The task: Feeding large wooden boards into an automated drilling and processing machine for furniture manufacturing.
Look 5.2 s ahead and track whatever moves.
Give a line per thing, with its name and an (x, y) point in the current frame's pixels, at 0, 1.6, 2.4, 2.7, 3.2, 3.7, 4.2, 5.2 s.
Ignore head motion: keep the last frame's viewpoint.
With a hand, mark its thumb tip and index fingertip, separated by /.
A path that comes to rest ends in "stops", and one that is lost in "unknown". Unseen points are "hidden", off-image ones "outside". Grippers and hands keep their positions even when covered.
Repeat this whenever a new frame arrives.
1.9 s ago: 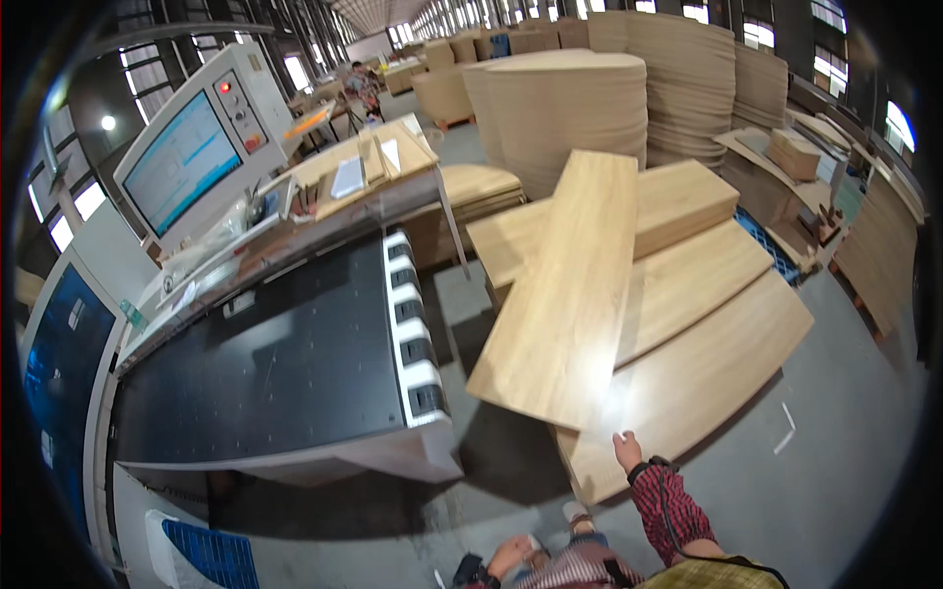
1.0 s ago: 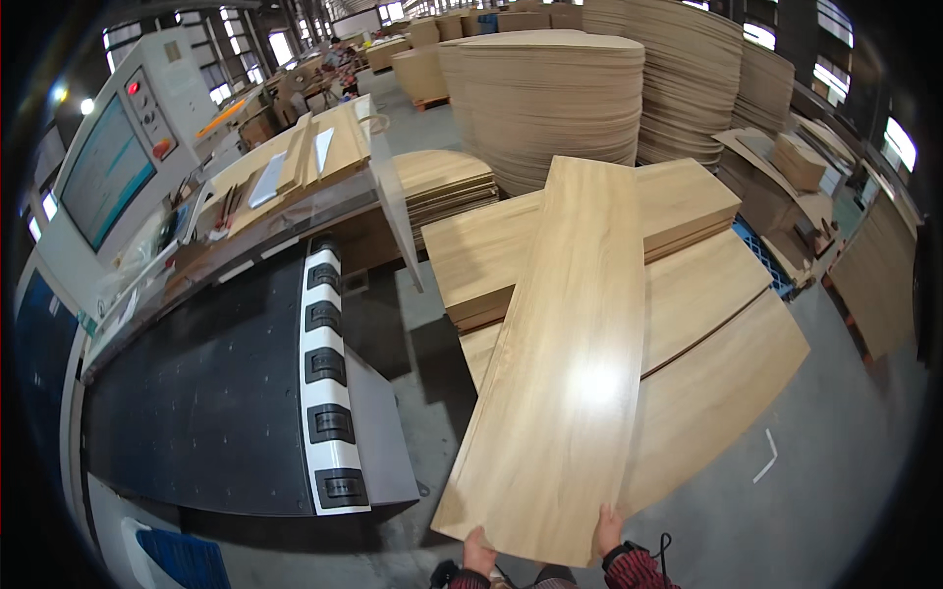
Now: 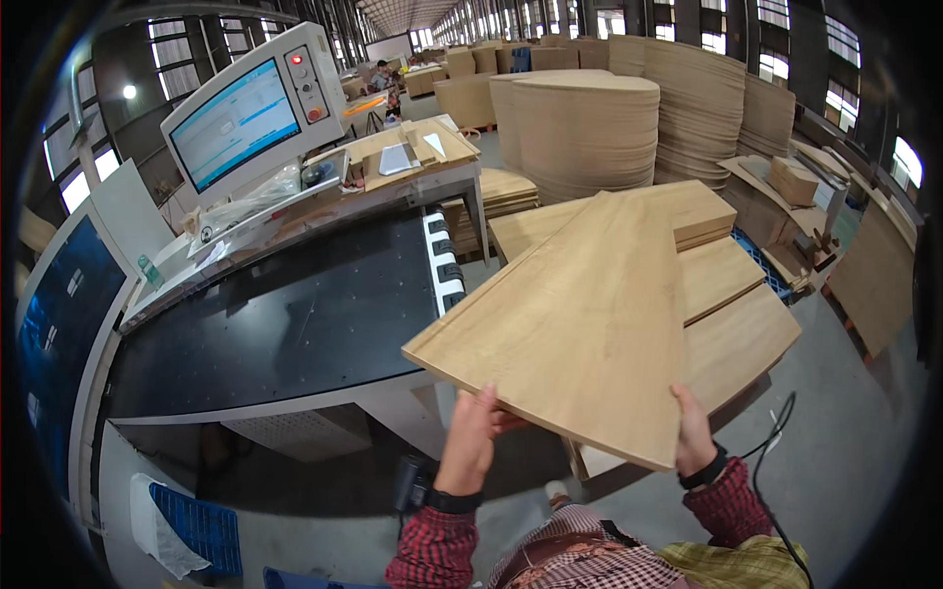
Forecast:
long light oak board: (582, 309) (237, 318) (173, 367) (161, 373) (144, 362) (139, 349) (138, 346) (132, 343)
left hand: (492, 387)/(503, 384) (209, 393)/(205, 384) (177, 401)/(172, 397) (167, 404)/(161, 398) (152, 397)/(148, 392) (147, 392)/(147, 381) (144, 382)/(142, 376) unknown
right hand: (674, 389)/(652, 385) (268, 406)/(260, 394) (188, 394)/(182, 387) (193, 408)/(185, 392) (164, 398)/(160, 386) (171, 389)/(166, 372) (172, 377)/(170, 361) (155, 366)/(153, 352)

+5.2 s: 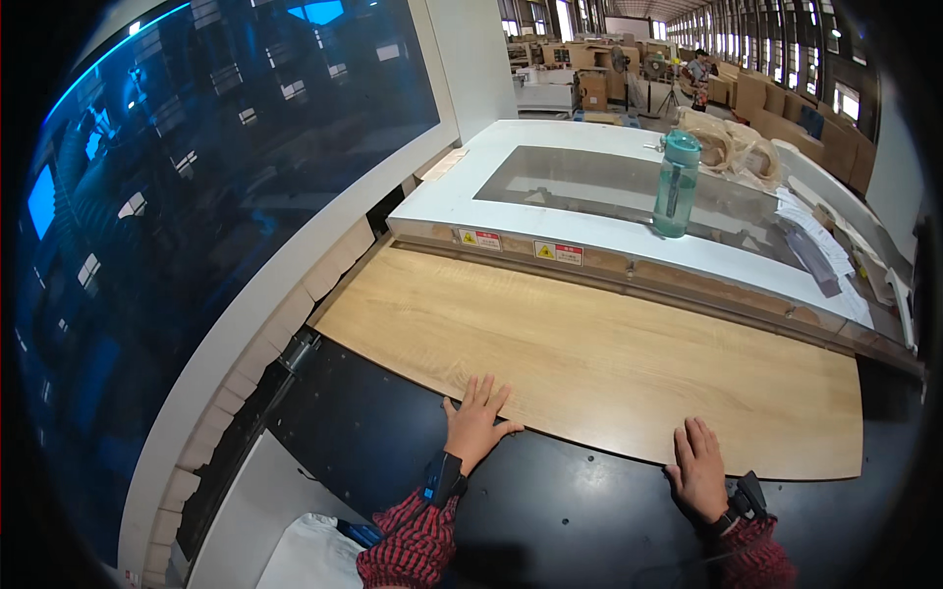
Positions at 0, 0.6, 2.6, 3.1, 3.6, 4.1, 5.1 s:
long light oak board: (589, 361) (651, 377) (645, 376) (749, 404) (796, 464) hidden hidden
right hand: (674, 467)/(686, 431) (725, 487)/(742, 468) (733, 477)/(751, 456) (686, 529)/(695, 515) outside unknown

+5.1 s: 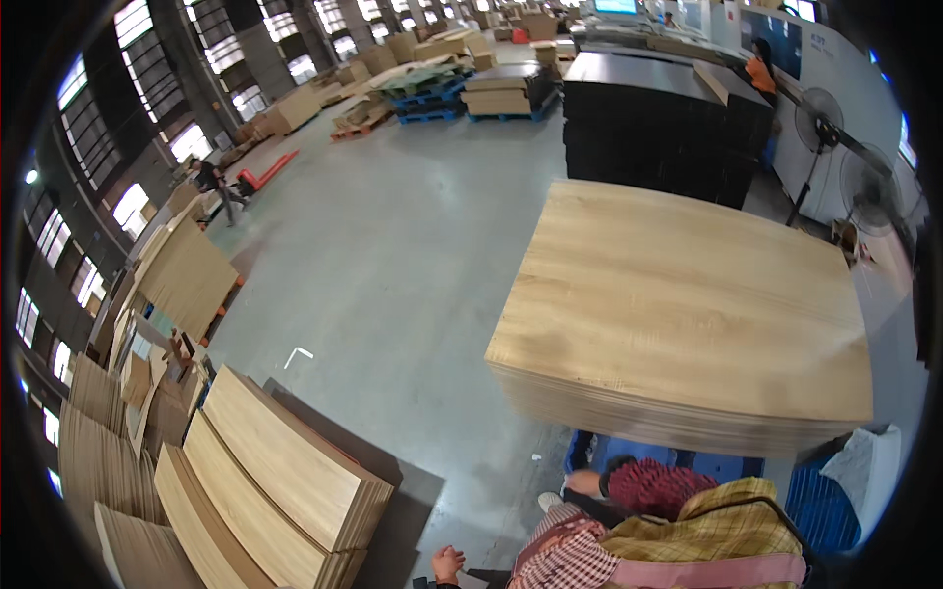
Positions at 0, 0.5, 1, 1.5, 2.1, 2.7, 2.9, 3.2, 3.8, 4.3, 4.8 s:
left hand: (451, 548)/(452, 544) (438, 527)/(436, 527) (376, 420)/(380, 420) (370, 380)/(373, 383) (357, 389)/(354, 388) (379, 295)/(382, 299) (396, 270)/(400, 277) (406, 264)/(409, 270) (388, 281)/(389, 287) (392, 285)/(396, 291) (390, 334)/(389, 337)
right hand: (565, 489)/(568, 488) (487, 464)/(491, 468) (447, 372)/(450, 377) (438, 316)/(440, 322) (432, 298)/(438, 301) (560, 231)/(580, 216) (563, 232)/(580, 214) (563, 234)/(579, 217) (577, 192)/(589, 183) (589, 188)/(595, 191) (401, 292)/(402, 298)

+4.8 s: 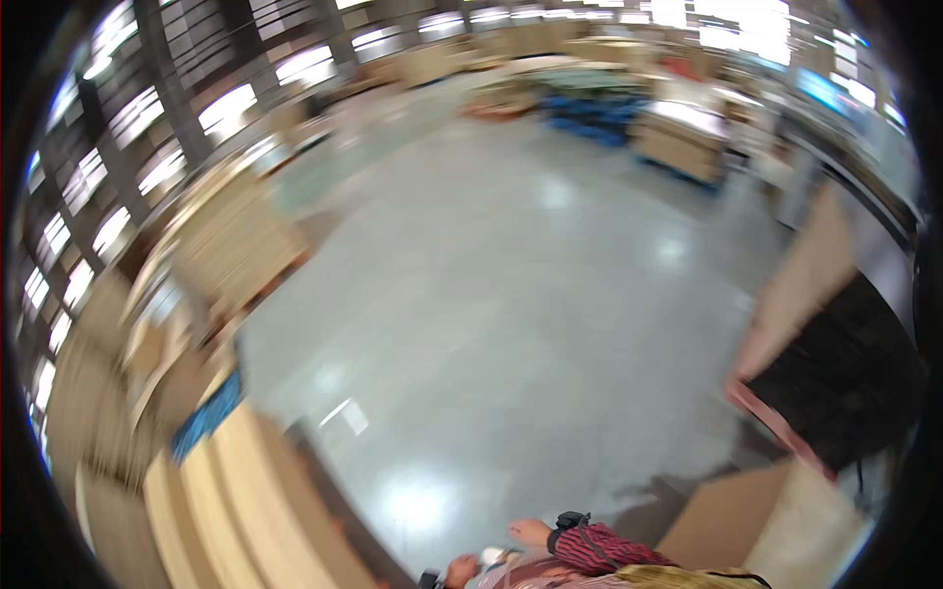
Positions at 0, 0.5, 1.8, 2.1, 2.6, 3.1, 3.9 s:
long light oak board: (277, 508) (277, 508) (277, 508) (285, 557) (316, 538) (300, 535) (245, 522)
left hand: (479, 564)/(476, 563) outside outside outside outside outside outside
right hand: (518, 530)/(516, 530) (554, 500)/(555, 497) (361, 568)/(370, 567) (349, 537)/(356, 536) (323, 504)/(333, 507) (309, 506)/(319, 510) (305, 522)/(312, 531)

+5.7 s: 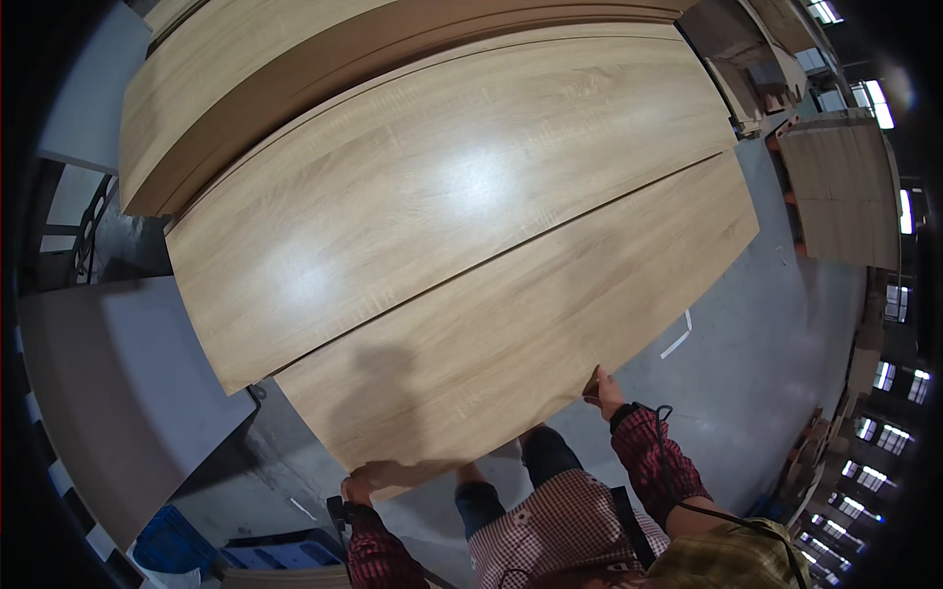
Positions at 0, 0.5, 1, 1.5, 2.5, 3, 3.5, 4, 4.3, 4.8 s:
long light oak board: (538, 324) (552, 325) (564, 319) (537, 250) (457, 186) stops
long light oak board: hidden hidden hidden (730, 241) (531, 331) (524, 336) (548, 356) (606, 340) (604, 299) (568, 224)
left hand: (364, 479)/(364, 482) (384, 491)/(380, 490) (465, 519)/(464, 490) (350, 479)/(337, 458) (354, 472)/(363, 468) (386, 475)/(386, 476) (492, 500)/(477, 474) (460, 522)/(458, 502) (403, 516)/(392, 478) (356, 232)/(345, 212)
right hand: (600, 365)/(590, 375) (629, 379)/(613, 385) (618, 451)/(602, 448) (605, 338)/(586, 340) (598, 365)/(587, 378) (606, 356)/(593, 362) (631, 401)/(621, 409) (598, 378)/(570, 386) (593, 348)/(566, 346) (606, 318)/(585, 319)

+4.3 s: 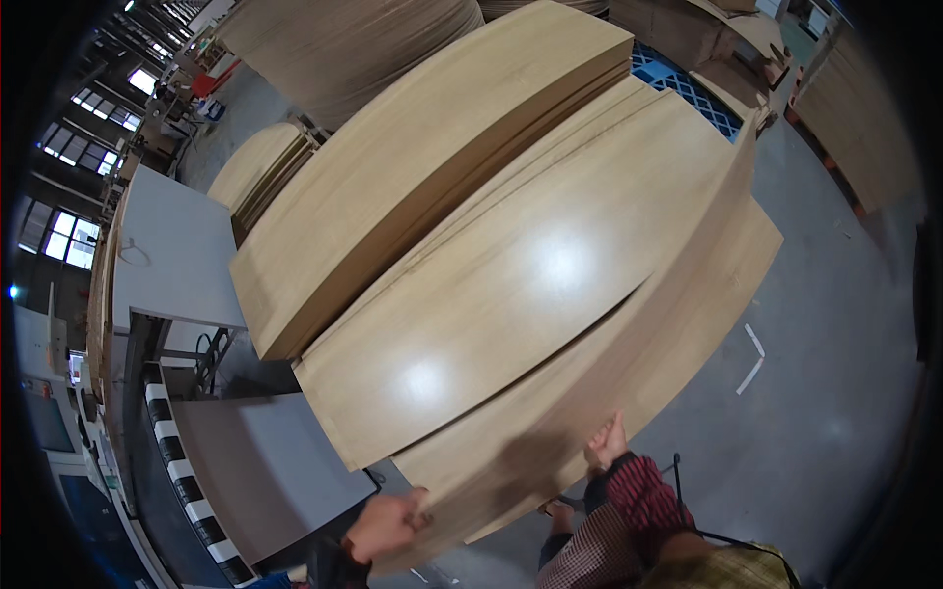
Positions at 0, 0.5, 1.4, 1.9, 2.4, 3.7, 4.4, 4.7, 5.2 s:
long light oak board: (604, 375) (577, 318) (405, 362) (405, 362) hidden hidden hidden hidden hidden
left hand: (424, 520)/(421, 501) (412, 367)/(404, 354) outside outside outside outside outside outside (169, 579)/(168, 576)
right hand: (618, 413)/(597, 415) (617, 388)/(603, 392) (471, 404)/(470, 405) outside outside (257, 585)/(259, 585) outside outside (179, 588)/(179, 586)

